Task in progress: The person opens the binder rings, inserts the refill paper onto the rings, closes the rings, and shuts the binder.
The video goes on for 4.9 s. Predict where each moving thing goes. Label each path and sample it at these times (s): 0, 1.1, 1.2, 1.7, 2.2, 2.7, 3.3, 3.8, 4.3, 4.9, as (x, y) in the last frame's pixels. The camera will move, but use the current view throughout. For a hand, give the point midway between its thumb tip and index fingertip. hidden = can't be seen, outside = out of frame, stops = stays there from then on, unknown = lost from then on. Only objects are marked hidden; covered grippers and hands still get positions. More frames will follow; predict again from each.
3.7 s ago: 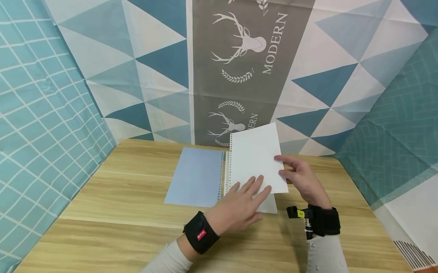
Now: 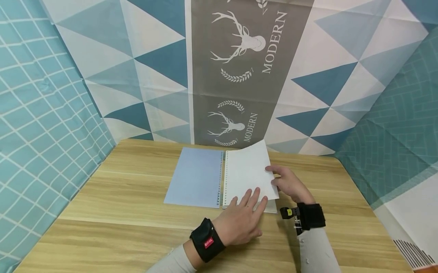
right hand: (267, 176) (259, 183) (256, 184) (250, 178) (250, 163) (223, 184) (221, 201) stops

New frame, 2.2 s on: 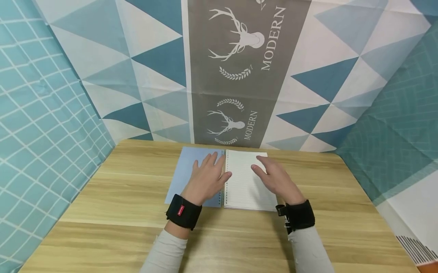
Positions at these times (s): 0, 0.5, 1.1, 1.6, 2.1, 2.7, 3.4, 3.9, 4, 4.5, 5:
left hand: (224, 165) (222, 184) (218, 197) (216, 200) (217, 200) (219, 199) (220, 199) (218, 195) stops
right hand: (250, 162) (224, 184) (222, 200) (224, 201) (224, 200) stops

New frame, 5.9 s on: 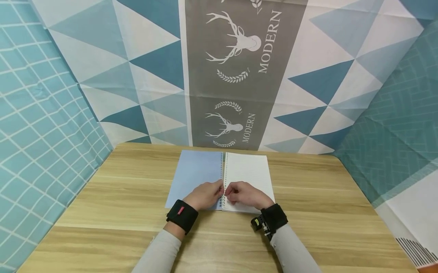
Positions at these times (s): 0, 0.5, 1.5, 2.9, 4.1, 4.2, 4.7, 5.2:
left hand: (218, 194) (218, 194) (219, 192) (220, 165) (219, 163) stops
right hand: (224, 199) (223, 200) (220, 194) (221, 166) (221, 164) (222, 163) stops

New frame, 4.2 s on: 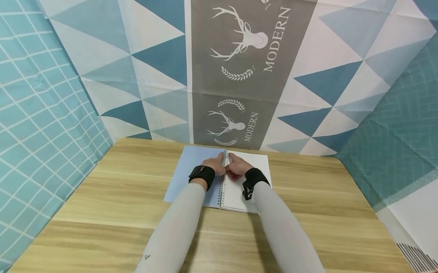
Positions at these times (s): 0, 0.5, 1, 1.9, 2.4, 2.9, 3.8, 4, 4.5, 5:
left hand: (220, 161) (220, 160) (222, 159) (222, 159) (221, 162) (223, 191) (209, 200) (193, 194) (180, 176) (217, 163)
right hand: (223, 162) (224, 159) (224, 159) (224, 158) (220, 160) (220, 184) (222, 199) (222, 200) (223, 202) (234, 178)

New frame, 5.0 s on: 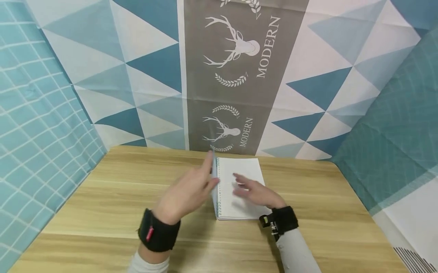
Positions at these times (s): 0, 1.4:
left hand: (212, 168) (207, 200)
right hand: (230, 183) (240, 196)

